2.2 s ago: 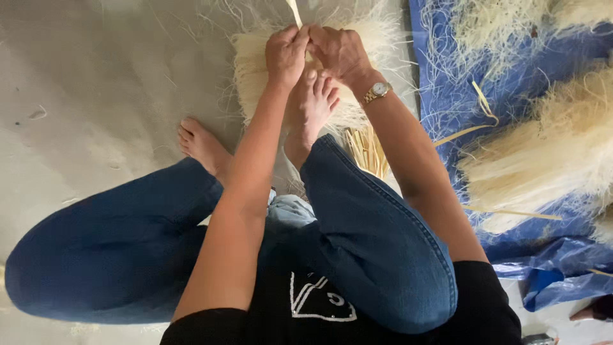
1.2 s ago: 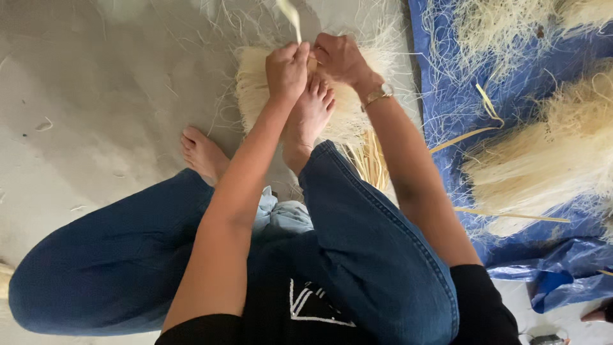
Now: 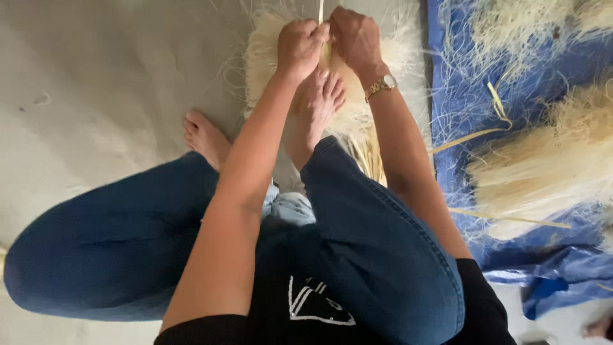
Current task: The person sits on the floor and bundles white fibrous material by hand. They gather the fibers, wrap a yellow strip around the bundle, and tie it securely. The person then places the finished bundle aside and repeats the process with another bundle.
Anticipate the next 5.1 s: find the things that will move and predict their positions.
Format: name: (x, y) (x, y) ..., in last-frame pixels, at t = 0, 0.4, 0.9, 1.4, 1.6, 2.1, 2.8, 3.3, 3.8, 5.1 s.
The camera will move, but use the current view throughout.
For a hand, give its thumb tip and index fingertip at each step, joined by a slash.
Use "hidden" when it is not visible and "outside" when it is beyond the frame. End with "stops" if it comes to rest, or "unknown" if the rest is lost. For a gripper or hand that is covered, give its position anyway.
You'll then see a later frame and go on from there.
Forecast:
white fiber bundle: (318, 69) (325, 41) (326, 58) (316, 68) (312, 67) (313, 66) (312, 67) (311, 65) (317, 63) (311, 66)
yellow binding strip: (321, 21) (339, 22) (339, 35) (336, 66) (337, 60) (329, 42) (328, 54) (339, 47) (338, 106) (328, 47)
left hand: (331, 19)/(323, 44) (331, 33)/(317, 55) (333, 49)/(320, 67) (329, 75)/(324, 79) (324, 81)/(312, 94) (324, 55)/(309, 76) (323, 72)/(308, 89) (332, 64)/(319, 83) (320, 107)/(319, 105) (328, 65)/(313, 85)
right hand: (327, 10)/(332, 23) (325, 5)/(334, 17) (328, 5)/(333, 14) (316, 10)/(326, 27) (314, 16)/(324, 33) (313, 17)/(324, 30) (304, 22)/(314, 35) (313, 10)/(324, 29) (326, 36)/(329, 52) (308, 16)/(322, 28)

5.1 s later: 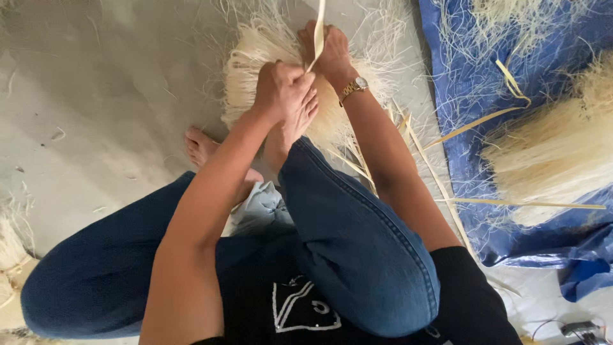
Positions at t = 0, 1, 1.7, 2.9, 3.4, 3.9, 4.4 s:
white fiber bundle: (297, 80) (301, 77) (304, 81) (307, 61) (313, 56) stops
yellow binding strip: (315, 56) (328, 47) (323, 28) (287, 39) (288, 37) (292, 30) (311, 74)
left hand: (316, 75)/(303, 97) (323, 67)/(320, 88) (322, 42)/(314, 57) (299, 44)/(312, 75) (302, 40)/(317, 70) (310, 33)/(324, 69) (313, 76)/(310, 62)
right hand: (292, 26)/(308, 36) (321, 42)/(326, 40) unknown

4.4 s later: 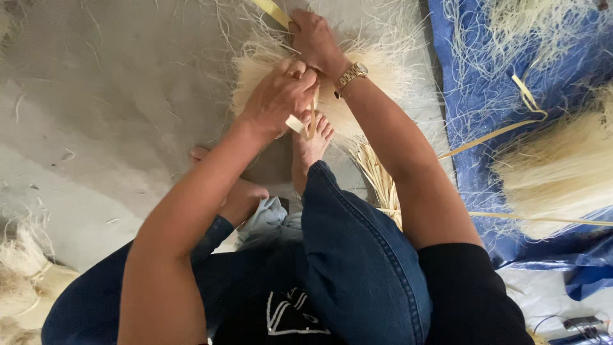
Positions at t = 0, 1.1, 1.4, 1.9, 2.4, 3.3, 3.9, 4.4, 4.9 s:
yellow binding strip: (312, 100) (330, 84) (284, 44) (362, 86) (364, 86) (324, 77) (307, 128) (321, 53) (334, 62)
left hand: (314, 104)/(311, 90) (323, 76)/(309, 83) (336, 69)/(331, 77) (335, 65)/(333, 73) (343, 69)/(341, 70) (319, 74)/(317, 78) (322, 47)/(325, 51) (307, 69)/(310, 71) (328, 68)/(316, 88)
right hand: (293, 20)/(290, 32) (278, 25)/(290, 31) (363, 71)/(369, 85) (276, 13)/(276, 16) (289, 31)/(281, 42) (360, 45)/(352, 52) (324, 41)/(310, 36) (297, 102)/(321, 88) (363, 54)/(364, 58)

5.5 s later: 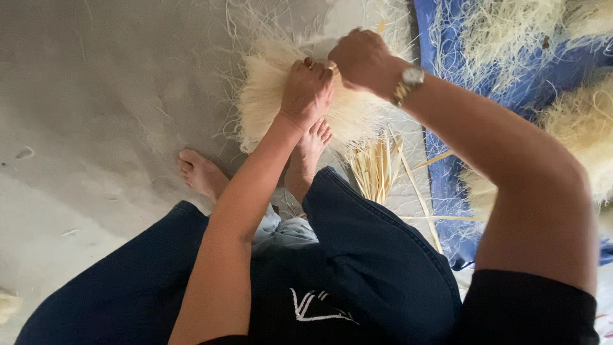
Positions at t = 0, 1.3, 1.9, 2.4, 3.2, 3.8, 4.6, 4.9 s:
white fiber bundle: (314, 96) (314, 97) (315, 93) (315, 94) (315, 91) (317, 98) (324, 82) (319, 77)
yellow binding strip: (333, 69) (334, 83) (321, 84) (330, 77) (318, 99) (338, 78) (325, 99) (324, 77)
left hand: (331, 80)/(334, 68) (326, 81)/(324, 89) (324, 74)/(323, 78) (332, 79)/(328, 82) (337, 90)/(327, 85) (337, 78)/(328, 83) (313, 79)/(297, 56) (313, 72)/(314, 59)
right hand: (350, 74)/(342, 70) (351, 98)/(358, 107) (329, 79)/(325, 93) (352, 70)/(351, 72) (353, 83)/(343, 82) (336, 77)/(345, 90) (333, 82)/(351, 96) (335, 93)/(355, 106)

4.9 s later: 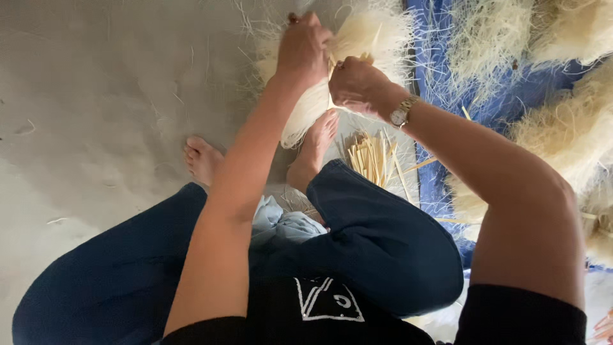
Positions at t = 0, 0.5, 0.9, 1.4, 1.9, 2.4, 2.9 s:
white fiber bundle: (330, 67) (335, 69) (336, 70) (335, 76) (331, 93) (331, 93) (330, 102)
yellow binding strip: (331, 73) (334, 78) (337, 83) (339, 82) (336, 95) (336, 90) (334, 99)
left hand: (321, 68)/(323, 56) (324, 67)/(334, 65) (329, 67)/(331, 42) (323, 90)/(327, 82) (324, 86)/(329, 92) (321, 75)/(323, 80) (320, 85)/(321, 88)
right hand: (339, 88)/(359, 99) (351, 88)/(354, 89) (347, 84)/(348, 96) (371, 79)/(372, 82) (353, 81)/(356, 98) (346, 88)/(351, 98) (342, 94)/(342, 100)

